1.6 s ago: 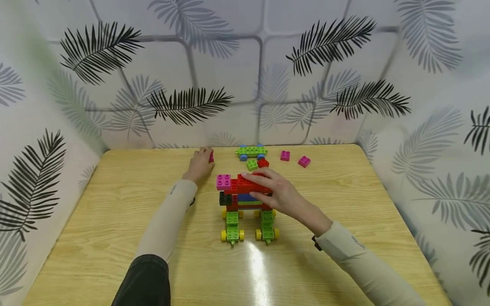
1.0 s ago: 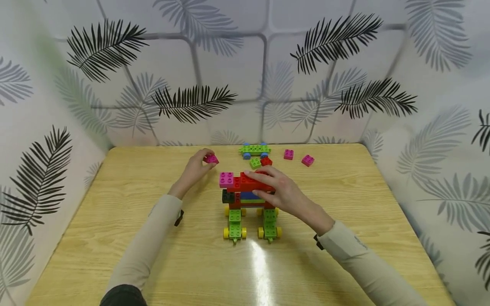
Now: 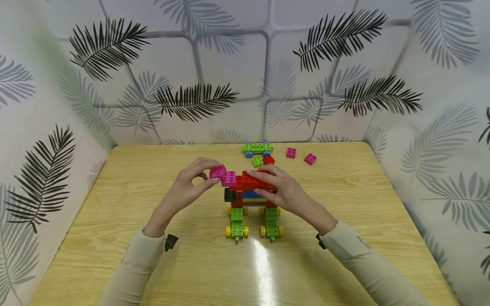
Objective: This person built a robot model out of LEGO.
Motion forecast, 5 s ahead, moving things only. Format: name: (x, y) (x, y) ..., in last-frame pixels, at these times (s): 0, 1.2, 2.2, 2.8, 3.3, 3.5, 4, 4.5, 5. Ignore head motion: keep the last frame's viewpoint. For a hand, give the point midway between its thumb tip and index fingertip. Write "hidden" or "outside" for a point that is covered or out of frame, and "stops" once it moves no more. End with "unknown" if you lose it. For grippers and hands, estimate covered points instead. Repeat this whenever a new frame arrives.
pink square brick: (217, 172) (217, 176) (217, 177) (214, 178) (218, 176) (218, 177) (199, 168) stops
left hand: (223, 173) (230, 177) (230, 177) (230, 177) (231, 177) (231, 176) (237, 177) (254, 171) (259, 178)
right hand: (253, 181) (253, 181) (252, 180) (252, 180) (253, 180) (253, 180) (258, 170) (283, 158) (300, 156)

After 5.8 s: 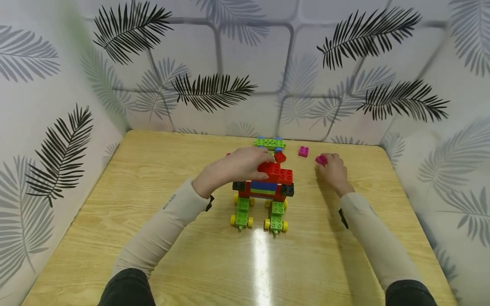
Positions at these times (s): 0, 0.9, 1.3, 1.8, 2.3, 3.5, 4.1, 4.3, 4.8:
pink square brick: (322, 160) (309, 162) (298, 169) (295, 172) stops
right hand: (315, 159) (302, 163) (294, 168) (290, 173) (289, 176) (305, 149) (299, 149) (298, 151) (300, 158)

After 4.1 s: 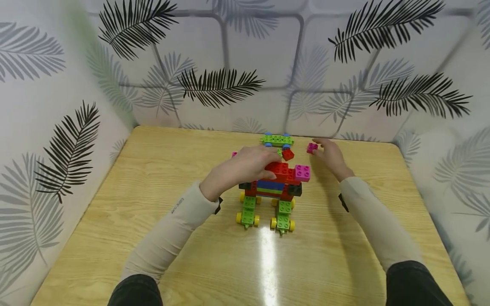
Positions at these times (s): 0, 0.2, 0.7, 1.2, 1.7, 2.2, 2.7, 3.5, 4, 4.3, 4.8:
pink square brick: (312, 148) (311, 149) (314, 155) (313, 148) (315, 169) (313, 168) stops
right hand: (308, 146) (306, 149) (308, 156) (308, 148) (311, 171) (307, 171) (307, 173) (301, 173) stops

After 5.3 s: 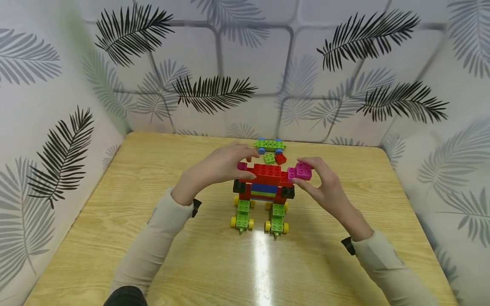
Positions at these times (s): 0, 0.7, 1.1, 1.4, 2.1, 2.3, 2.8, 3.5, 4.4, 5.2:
pink square brick: (228, 161) (227, 165) (223, 168) stops
pink square brick: (293, 174) (289, 175) (284, 175) (281, 177) stops
red square brick: (280, 159) (280, 159) (280, 159) (280, 159) (280, 158) (280, 159) (286, 162) (274, 148) (258, 166) (260, 166)
left hand: (258, 168) (241, 162) (239, 165) (240, 167) (239, 171) (239, 171) (242, 175) stops
right hand: (293, 171) (289, 172) (285, 172) (288, 167) (278, 157) (277, 159) (280, 161) (270, 151) (255, 169) (257, 170)

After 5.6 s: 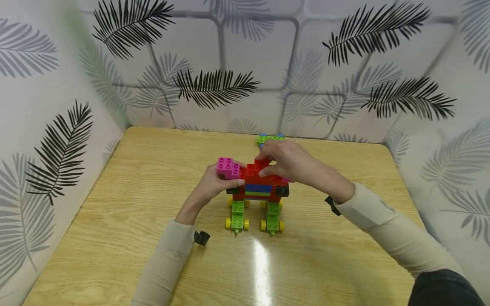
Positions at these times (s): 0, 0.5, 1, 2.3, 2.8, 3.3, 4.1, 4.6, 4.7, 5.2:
lime green square brick: hidden hidden hidden (271, 156) (281, 145) (266, 150) (263, 160) stops
right hand: (259, 169) (260, 170) (260, 162) (267, 157) (275, 148) (265, 152) (260, 162) stops

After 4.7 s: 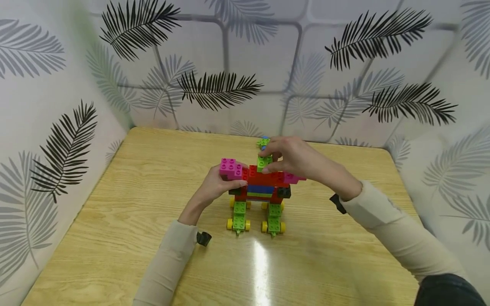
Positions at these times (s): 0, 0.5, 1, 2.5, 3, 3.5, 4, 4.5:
right hand: (261, 165) (261, 165) (272, 142) (271, 143) (272, 148) (270, 143) (270, 136) (267, 138)

